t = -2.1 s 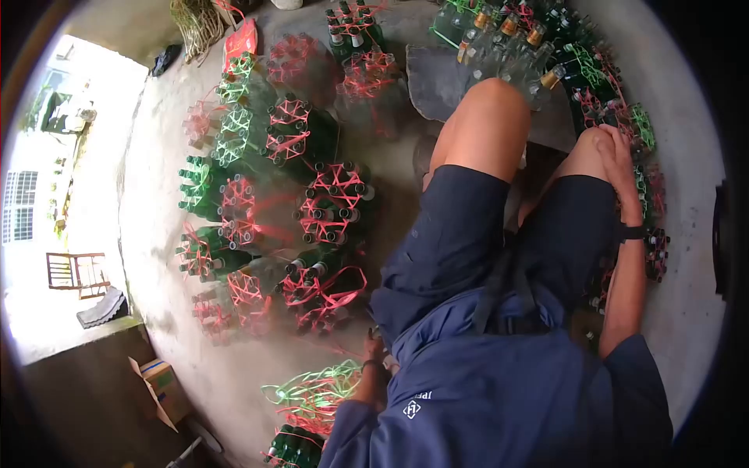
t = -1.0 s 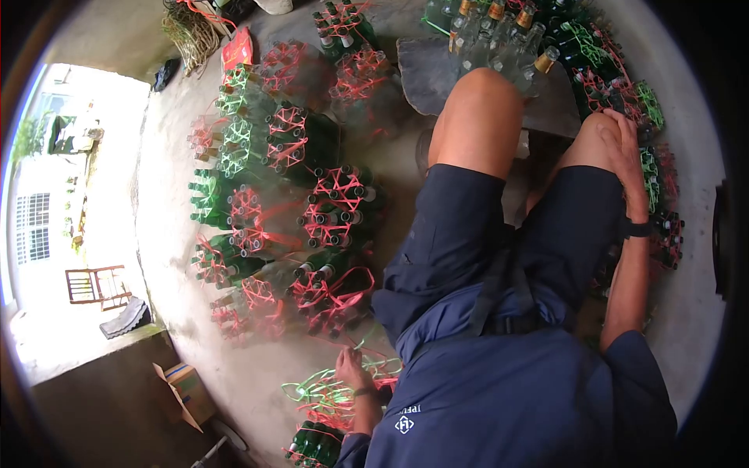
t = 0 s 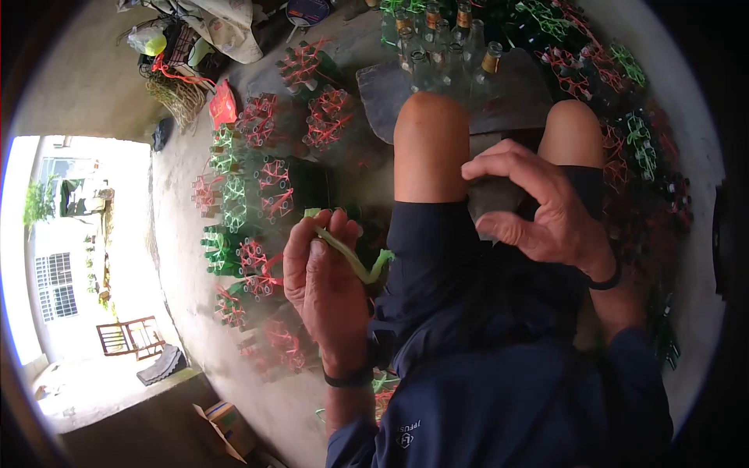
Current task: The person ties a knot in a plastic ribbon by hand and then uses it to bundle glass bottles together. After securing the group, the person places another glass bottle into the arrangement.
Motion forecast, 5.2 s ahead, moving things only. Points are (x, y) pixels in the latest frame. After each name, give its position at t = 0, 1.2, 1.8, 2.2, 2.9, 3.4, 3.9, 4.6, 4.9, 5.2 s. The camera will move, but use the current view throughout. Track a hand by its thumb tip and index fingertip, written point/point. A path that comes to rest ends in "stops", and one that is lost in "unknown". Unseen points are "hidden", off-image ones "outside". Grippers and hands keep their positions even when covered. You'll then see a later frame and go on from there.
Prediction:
green plastic ribbon: (349, 255) (526, 147) (551, 108) (496, 200) (541, 122) (500, 167) (561, 136) (476, 170) (474, 167) (480, 167)
left hand: (314, 248)/(304, 217) (388, 286)/(386, 296) (457, 243)/(454, 250) (463, 237)/(457, 246) (447, 212)/(442, 220) (465, 220)/(459, 226) (385, 227)/(389, 241) (421, 185)/(434, 186) (428, 209)/(431, 199) (436, 215)/(437, 204)
right hand: (483, 227)/(474, 171) (633, 76)/(620, 74) (522, 197)/(509, 163) (520, 196)/(521, 205) (550, 137)/(545, 138) (524, 179)/(533, 194) (660, 103)/(648, 99) (491, 167)/(502, 183) (494, 157)/(499, 175) (501, 152)/(505, 171)

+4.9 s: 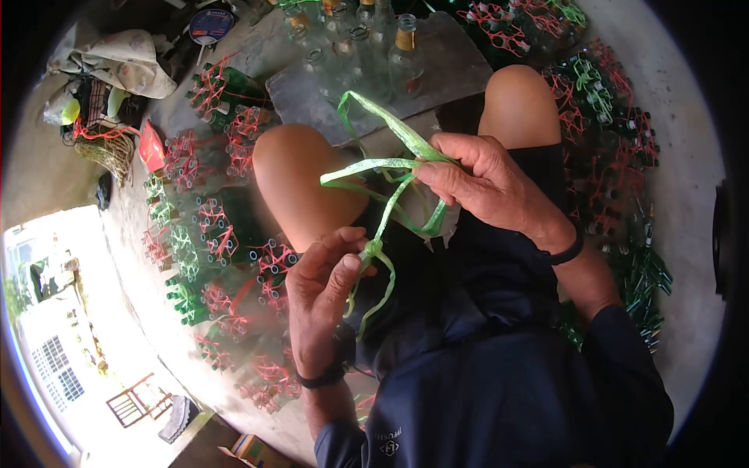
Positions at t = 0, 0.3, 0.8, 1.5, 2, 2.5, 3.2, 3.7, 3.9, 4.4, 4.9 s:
green plastic ribbon: (400, 187) (407, 186) (448, 122) (425, 162) (429, 164) (386, 158) (365, 171) (399, 177) (425, 176) (442, 183) (436, 195)
left hand: (356, 251)/(359, 232) (367, 256)/(367, 239) (367, 240)/(371, 231) (399, 179)/(408, 166) (410, 167)/(410, 156) (358, 165)/(365, 145) (324, 180)/(322, 160) (380, 181)/(386, 171) (403, 181)/(405, 167) (421, 190)/(428, 175) (416, 203)/(421, 182)
right hand: (421, 172)/(434, 187) (429, 165)/(440, 182) (554, 72)/(538, 75) (556, 153)/(564, 120) (464, 170)/(445, 173) (504, 168)/(494, 177) (605, 172)/(599, 178) (571, 168)/(569, 149) (486, 205)/(487, 173) (471, 190)/(469, 187) (461, 194)/(456, 191)

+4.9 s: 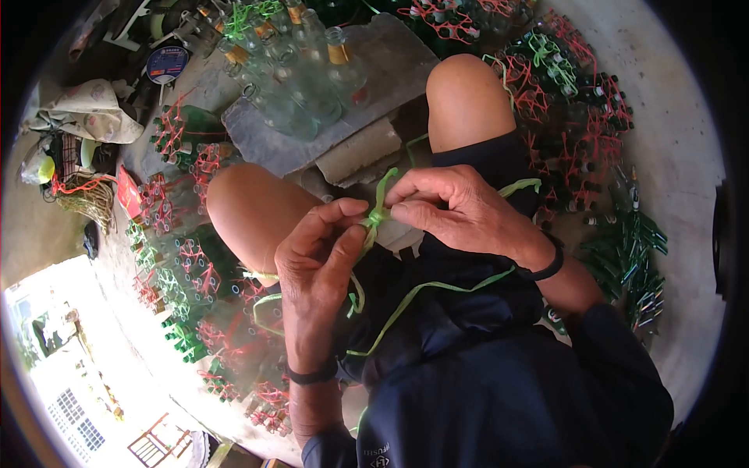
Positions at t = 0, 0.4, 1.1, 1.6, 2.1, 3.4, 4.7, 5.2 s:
green plastic ribbon: (377, 216) (378, 219) (382, 224) (389, 236) (387, 244) (377, 245) (385, 254) (387, 250)
left hand: (357, 228)/(360, 205) (355, 232)/(356, 209) (361, 234)/(362, 215) (375, 239)/(372, 215) (377, 244)/(371, 217) (375, 254)/(369, 244) (371, 256)/(372, 254) (372, 252)/(372, 248)
right hand: (403, 210)/(399, 208) (407, 214)/(406, 211) (407, 222)/(406, 219) (411, 234)/(399, 221) (409, 245)/(400, 229) (400, 244)/(409, 241) (406, 250)/(406, 249) (404, 251)/(405, 244)

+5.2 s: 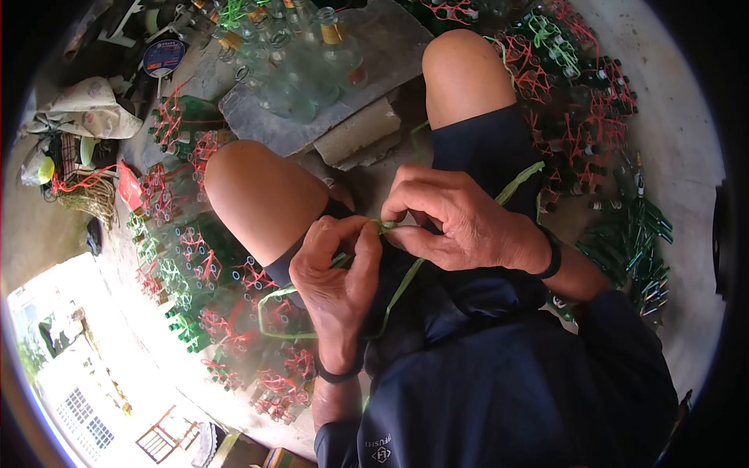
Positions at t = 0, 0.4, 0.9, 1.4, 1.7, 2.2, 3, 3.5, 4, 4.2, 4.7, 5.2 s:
green plastic ribbon: (383, 226) (384, 227) (380, 228) (382, 228) (383, 233) (386, 231) (392, 235) (393, 240) (398, 244) (400, 245) (401, 240) (391, 226)
left hand: (368, 229)/(368, 224) (370, 233)/(371, 227) (364, 231)/(362, 226) (363, 230)/(360, 227) (358, 233)/(356, 233) (362, 238)/(359, 234) (367, 235)/(365, 234) (360, 240)/(359, 238) (359, 240)/(359, 240) (358, 241)/(358, 241) (360, 239)/(359, 240) (345, 231)/(351, 229)
right hand: (401, 226)/(401, 218) (402, 224)/(403, 220) (397, 241)/(403, 226) (408, 233)/(412, 226) (413, 235)/(415, 221) (410, 234)/(411, 224) (414, 239)/(410, 227) (448, 249)/(442, 245) (437, 270)/(445, 252) (466, 289)/(466, 274) (532, 259)/(506, 238) (475, 203)/(466, 192)

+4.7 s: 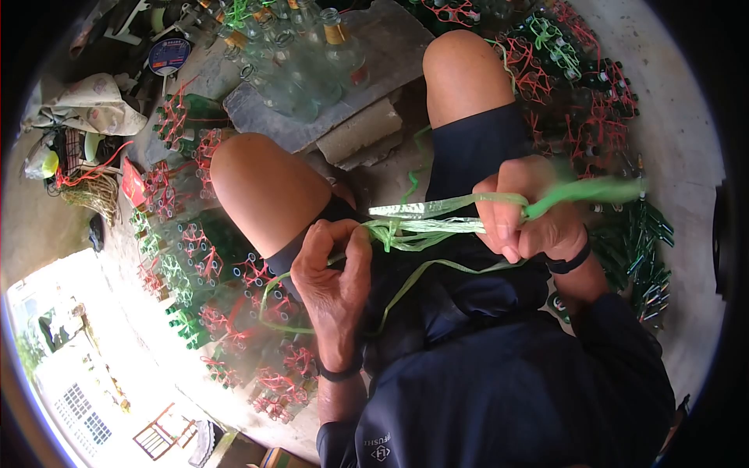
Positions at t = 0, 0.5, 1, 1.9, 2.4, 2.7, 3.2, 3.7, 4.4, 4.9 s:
green plastic ribbon: (398, 232) (388, 218) (394, 216) (388, 243) (379, 200) (381, 201) (382, 205) (375, 223) (384, 196) (409, 156)
left hand: (358, 232)/(358, 233) (343, 223)/(350, 221) (333, 237)/(340, 235) (335, 249)/(336, 243) (324, 236)/(331, 237) (359, 233)/(346, 213) (349, 217)/(355, 215) (342, 216)/(354, 216) (323, 215)/(334, 222) (302, 220)/(300, 226)
right hand: (527, 249)/(501, 229) (471, 196)/(462, 186) (470, 176)/(465, 149) (426, 236)/(396, 237) (417, 186)/(414, 170) (415, 190)/(416, 173) (405, 183)/(399, 159) (403, 220)/(397, 209) (462, 143)/(452, 168) (537, 70)/(524, 100)

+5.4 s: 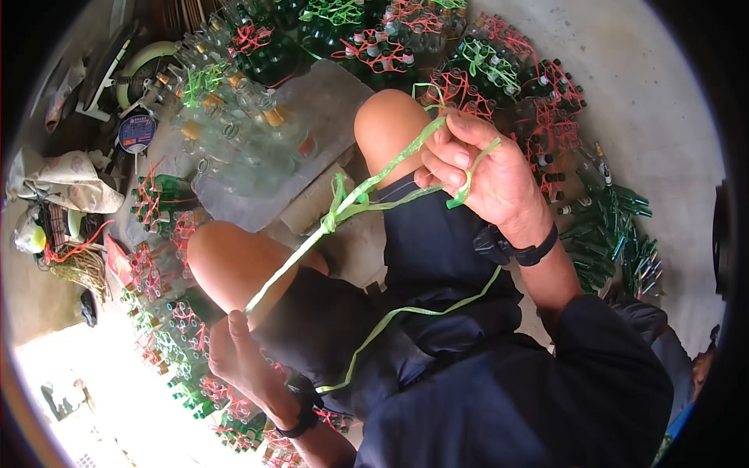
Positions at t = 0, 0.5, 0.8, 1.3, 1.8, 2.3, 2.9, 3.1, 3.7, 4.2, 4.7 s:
green plastic ribbon: (334, 218) (360, 208) (364, 222) (340, 231) (319, 244) (307, 258) (306, 272) (316, 281) (331, 252) (329, 182) (360, 179)
left hand: (230, 313)/(248, 323) (327, 270)/(302, 243) (377, 245)/(355, 228) (332, 247)/(337, 241) (301, 253)/(310, 247) (284, 263)/(291, 256) (275, 283)/(281, 284) (310, 295)/(314, 307) (307, 302)/(313, 290) (276, 327)/(281, 315) (260, 296)/(246, 277)
right hand: (459, 111)/(447, 136) (421, 152)/(408, 185) (400, 191)/(384, 224) (419, 172)/(414, 201) (424, 183)/(420, 205) (415, 208)/(419, 218) (411, 192)/(416, 202) (403, 183)/(408, 192) (450, 110)/(441, 126) (486, 65)/(477, 76) (511, 58)/(495, 61)

